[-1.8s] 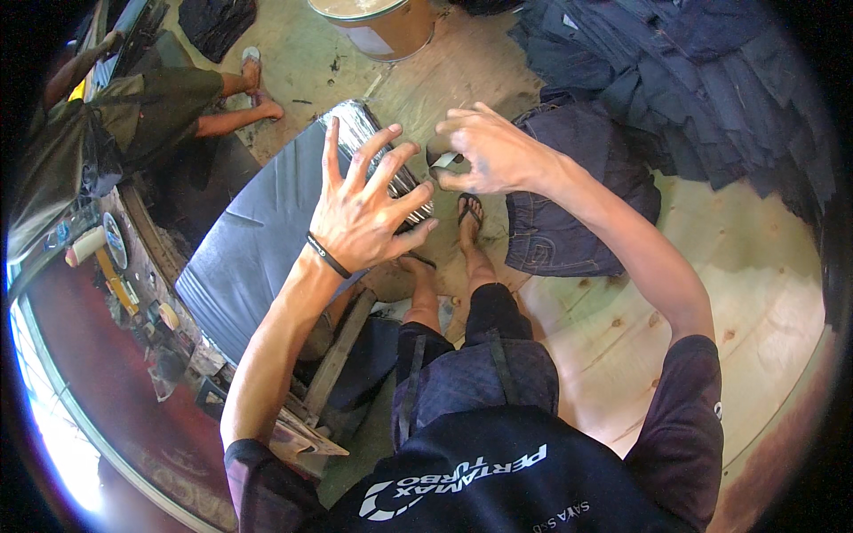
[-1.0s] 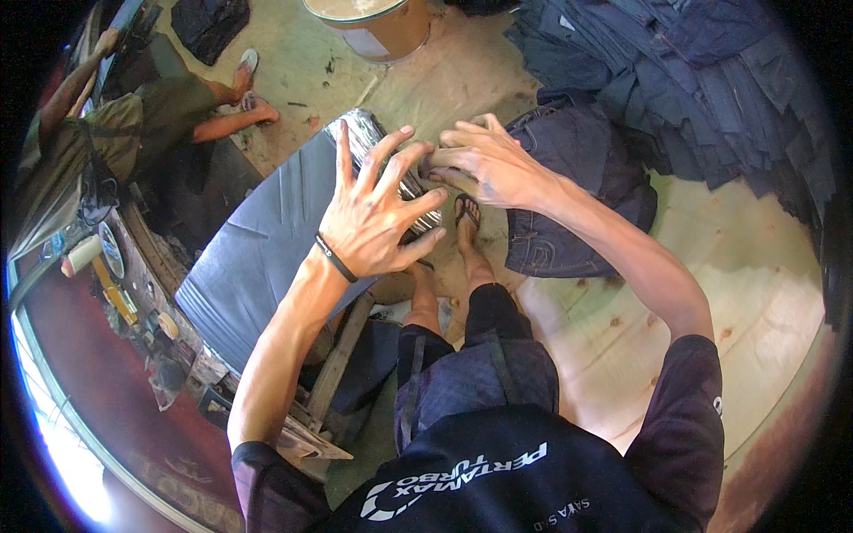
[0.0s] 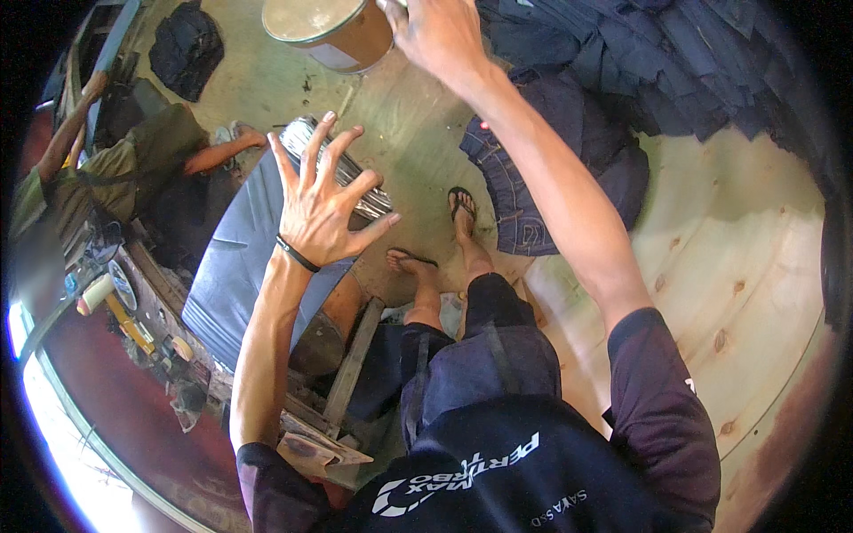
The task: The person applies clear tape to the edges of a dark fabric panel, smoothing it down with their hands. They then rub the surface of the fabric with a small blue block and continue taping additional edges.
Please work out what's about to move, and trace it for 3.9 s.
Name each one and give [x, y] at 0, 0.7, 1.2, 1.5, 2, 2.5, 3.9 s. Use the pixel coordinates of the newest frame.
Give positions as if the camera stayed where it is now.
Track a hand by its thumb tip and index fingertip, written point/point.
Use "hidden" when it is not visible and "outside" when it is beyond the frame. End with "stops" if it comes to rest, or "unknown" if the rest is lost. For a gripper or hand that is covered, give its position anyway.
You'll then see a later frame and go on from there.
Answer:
roll of clear tape: [396, 7] [491, 194] [498, 193] [480, 212] [421, 234] [420, 242] [411, 228]
left hand: [389, 217]/[370, 185] [381, 204]/[372, 169] [352, 179]/[354, 155] [396, 219]/[398, 185] [398, 230]/[396, 219] [306, 141]/[301, 136] [317, 133]/[319, 136]
right hand: outside [481, 190]/[482, 178] [483, 201]/[492, 161] [471, 222]/[485, 142] [408, 254]/[408, 175] [404, 229]/[413, 224] [392, 210]/[406, 207]

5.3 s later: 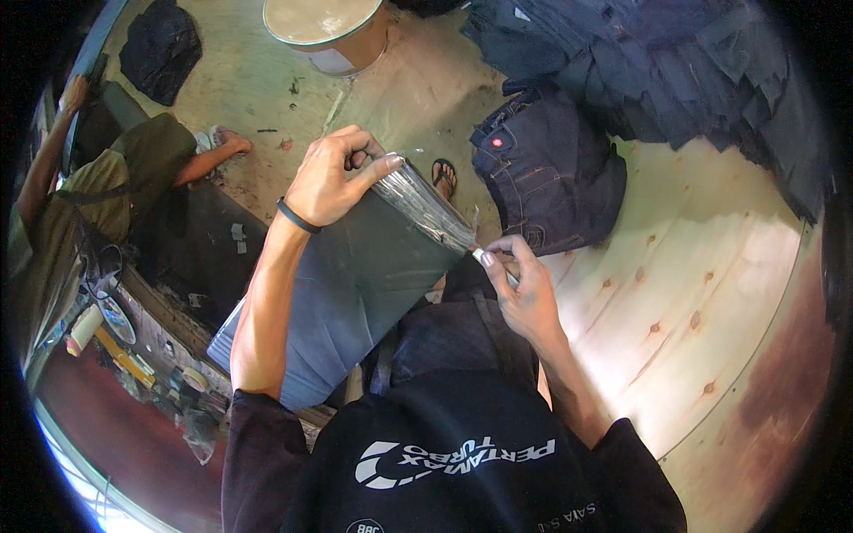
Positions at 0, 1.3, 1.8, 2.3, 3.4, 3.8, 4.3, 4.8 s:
roll of clear tape: [504, 272] [485, 262] [481, 262] [470, 237] [406, 147] [389, 132] [372, 136] [411, 181]
left hand: [397, 165]/[372, 162] [458, 243]/[483, 207] [444, 244]/[444, 224] [447, 251]/[458, 227] [470, 258]/[474, 239] [472, 254]/[475, 234] [476, 249]/[480, 229] [383, 206]/[383, 187]
right hand: [483, 256]/[488, 253] [466, 250]/[467, 242] [466, 255]/[463, 247] [464, 250]/[451, 231] [366, 123]/[370, 119] [342, 105]/[349, 106] [315, 104]/[324, 107] [381, 127]/[392, 147]

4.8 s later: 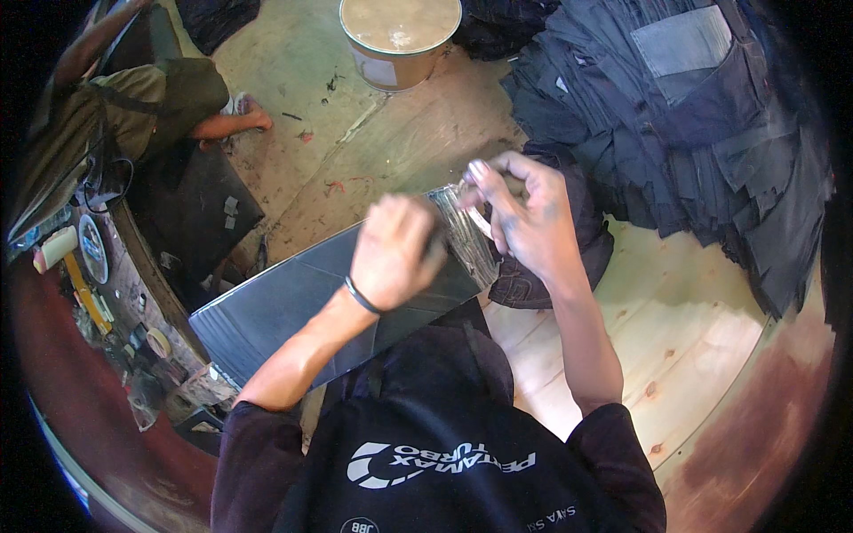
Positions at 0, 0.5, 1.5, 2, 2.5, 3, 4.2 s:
roll of clear tape: [480, 219] [503, 297] [492, 290] [476, 292] [521, 301] [534, 267] [342, 139]
left hand: [435, 230]/[438, 214] [461, 195]/[441, 185] [482, 277]/[484, 253] [474, 273]/[476, 256] [469, 276]/[468, 260] [466, 197]/[448, 169] [427, 285]/[400, 260]
right hand: [473, 165]/[469, 183] [501, 273]/[499, 280] [486, 277]/[485, 276] [473, 265]/[469, 262] [518, 281]/[515, 283] [518, 265]/[532, 254] [318, 141]/[308, 75]

